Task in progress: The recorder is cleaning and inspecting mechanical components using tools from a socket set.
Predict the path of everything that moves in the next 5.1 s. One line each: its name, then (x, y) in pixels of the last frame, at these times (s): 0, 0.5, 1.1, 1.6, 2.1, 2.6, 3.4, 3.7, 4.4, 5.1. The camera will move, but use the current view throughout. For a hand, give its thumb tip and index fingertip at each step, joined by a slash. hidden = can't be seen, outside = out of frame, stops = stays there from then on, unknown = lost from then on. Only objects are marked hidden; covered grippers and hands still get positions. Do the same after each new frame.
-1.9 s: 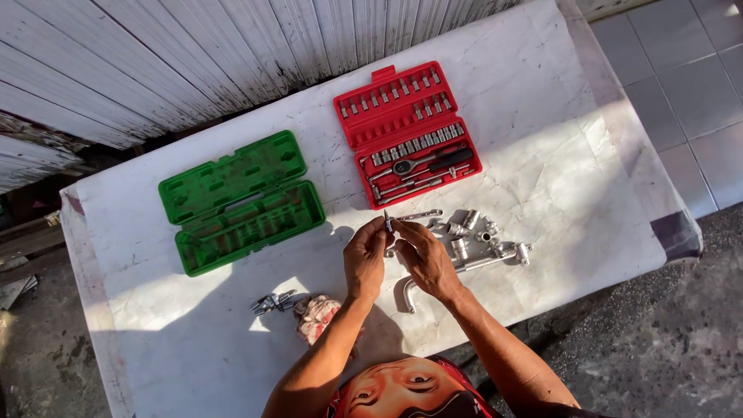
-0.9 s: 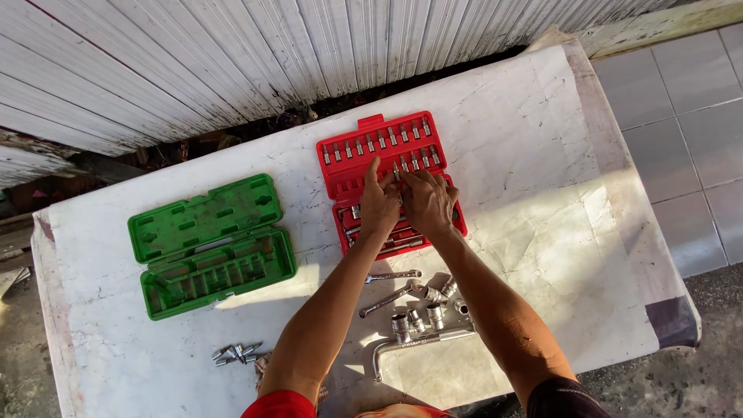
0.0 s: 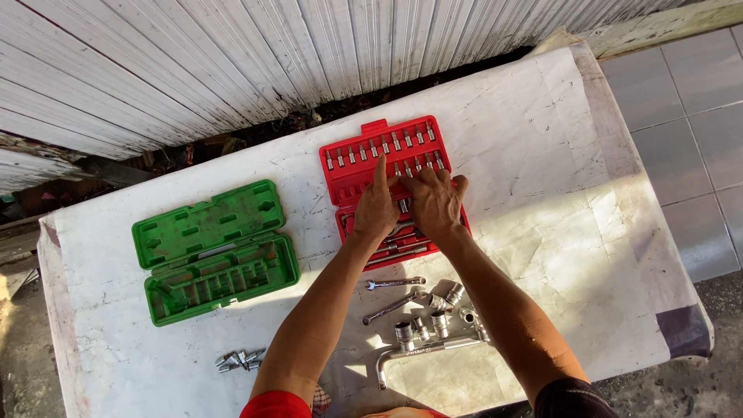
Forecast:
chrome bit socket: (398, 172) (398, 171) (384, 176) stops
red and white checkered rag: (319, 397) (319, 397) (319, 397) (319, 397) (294, 364) (308, 362) outside outside outside outside
chrome bit socket: hidden hidden hidden hidden hidden hidden (253, 381) (240, 409) outside outside
left hand: (391, 199)/(379, 156) (390, 207)/(382, 157) (361, 255)/(360, 234) (265, 331)/(272, 322) (267, 342)/(275, 330) (270, 344)/(275, 337) (246, 381)/(248, 360) (233, 414)/(236, 389) outside outside
right hand: (413, 194)/(402, 184) (418, 197)/(406, 177) (371, 254)/(361, 242) (294, 344)/(289, 330) (281, 380)/(279, 345) (301, 367)/(287, 347) outside outside outside outside

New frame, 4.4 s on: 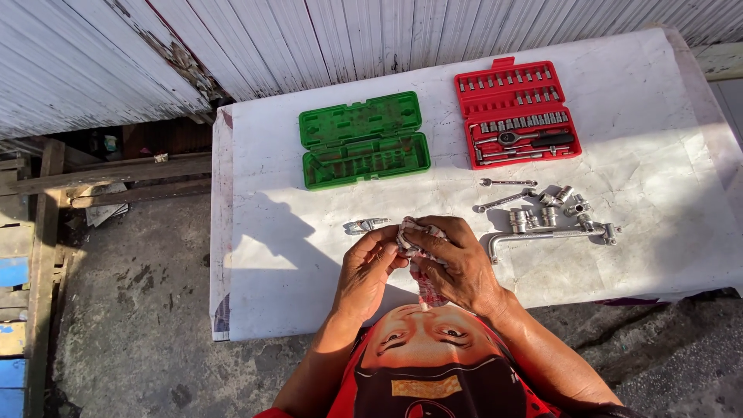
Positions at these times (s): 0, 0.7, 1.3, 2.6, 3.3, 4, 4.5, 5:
red and white checkered rag: (418, 255) (421, 256) (424, 257) (426, 257) (427, 258) (436, 247) (430, 246) (430, 245)
left hand: (391, 247)/(398, 230) (389, 246)/(391, 230) (392, 243)/(394, 227) (388, 238)/(385, 221) (391, 239)/(388, 220) (398, 246)/(401, 228) (399, 249)/(406, 232) (399, 251)/(406, 233)

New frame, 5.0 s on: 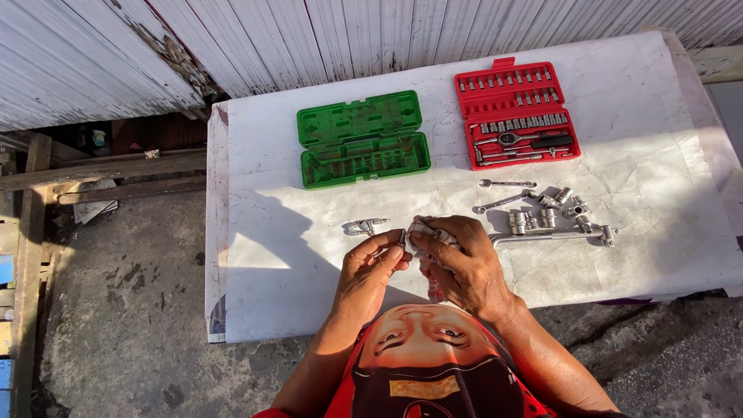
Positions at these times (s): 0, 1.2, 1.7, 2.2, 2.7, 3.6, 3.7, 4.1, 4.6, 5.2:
left hand: (395, 252)/(402, 233) (393, 251)/(395, 235) (386, 242)/(388, 231) (386, 243)/(388, 231) (390, 244)/(386, 237) (392, 245)/(396, 225) (391, 245)/(395, 224) (402, 250)/(404, 226) (390, 244)/(393, 222) (393, 248)/(394, 223)
right hand: (427, 263)/(414, 235) (426, 263)/(412, 236) (419, 266)/(403, 236) (420, 260)/(407, 232) (419, 264)/(413, 228) (418, 271)/(405, 239) (416, 274)/(402, 245) (421, 265)/(408, 235) (417, 272)/(402, 240) (416, 274)/(402, 241)

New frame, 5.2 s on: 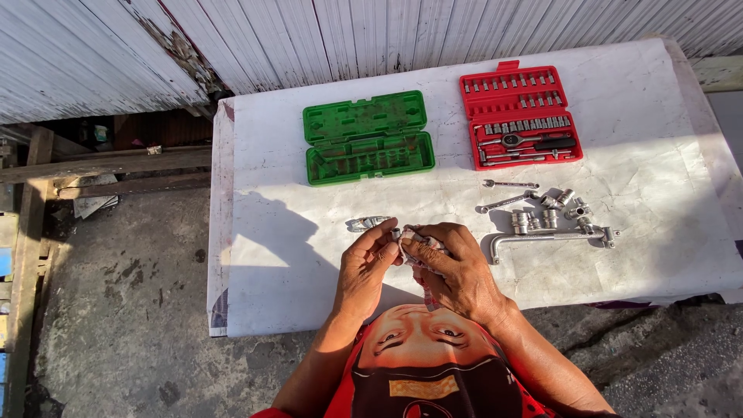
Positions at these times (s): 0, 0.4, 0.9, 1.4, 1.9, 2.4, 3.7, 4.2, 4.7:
red and white checkered rag: (421, 253) (424, 249) (425, 251) (424, 253) (422, 255) (420, 257) (397, 262) (381, 265) (361, 264)
chrome bit socket: (395, 235) (399, 238) (392, 239) (391, 240) (393, 238) (397, 239) (377, 252) (354, 251) (352, 257)
left hand: (395, 247)/(396, 222) (395, 250)/(397, 230) (392, 247)/(376, 214) (391, 248)/(375, 212) (387, 246)/(386, 222) (391, 252)/(389, 226) (374, 261)/(379, 244) (352, 264)/(355, 245) (344, 265)/(355, 250)
right hand: (418, 273)/(405, 239) (423, 268)/(409, 235) (429, 260)/(414, 233) (424, 272)/(411, 238) (422, 275)/(405, 240) (420, 276)/(405, 243) (400, 281)/(381, 247) (384, 282)/(360, 250) (366, 281)/(341, 253)

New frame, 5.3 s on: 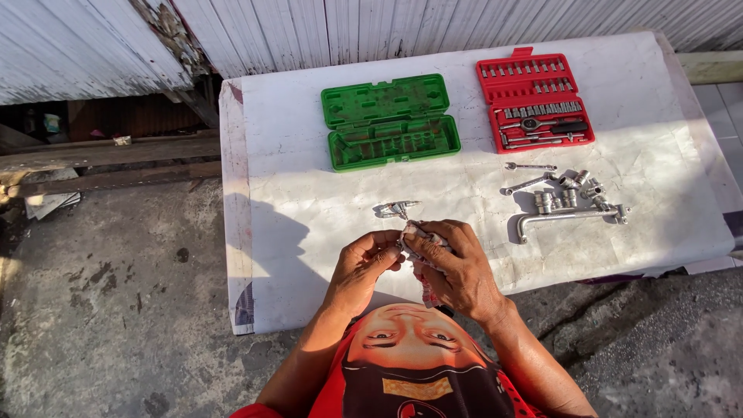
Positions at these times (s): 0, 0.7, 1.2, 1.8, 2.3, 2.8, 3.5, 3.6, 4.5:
red and white checkered rag: (421, 250) (426, 259) (433, 263) (427, 266) (422, 267) (422, 265) (417, 262) (418, 263) (418, 268)
left hand: (394, 252)/(400, 236) (398, 245)/(404, 232) (395, 244)/(401, 226) (396, 245)/(397, 226) (390, 244)/(386, 226) (388, 244)/(387, 230) (391, 243)/(400, 235) (393, 246)/(403, 236) (390, 243)/(394, 226)
right hand: (423, 266)/(407, 233) (425, 277)/(409, 244) (431, 270)/(418, 243) (424, 272)/(412, 244) (420, 275)/(407, 244) (420, 272)/(408, 242) (417, 276)/(403, 247) stops

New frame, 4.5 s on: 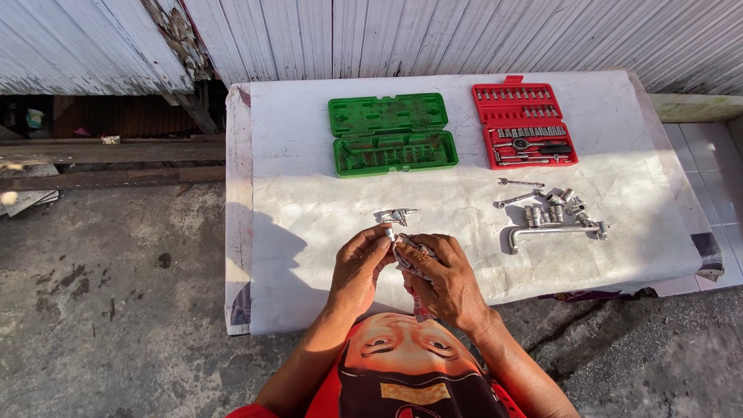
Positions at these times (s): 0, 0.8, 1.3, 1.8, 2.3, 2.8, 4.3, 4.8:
red and white checkered rag: (413, 266) (418, 266) (415, 266) (414, 260) (415, 248) (434, 237) (499, 202) (499, 202)
chrome bit socket: (390, 235) (388, 242) (386, 238) (393, 239) (395, 245) hidden (525, 166) (528, 143)
left hand: (385, 243)/(389, 227) (392, 251)/(383, 217) (386, 248)/(368, 209) (388, 250)/(389, 229) (386, 251)/(393, 236) (401, 249)/(405, 239) (515, 178)/(508, 166) (519, 150)/(512, 135)
right hand: (408, 273)/(398, 244) (412, 270)/(405, 236) (413, 270)/(402, 239) (412, 269)/(403, 237) (414, 263)/(405, 231) (425, 258)/(418, 226) (538, 174)/(535, 159) (537, 148)/(532, 137)

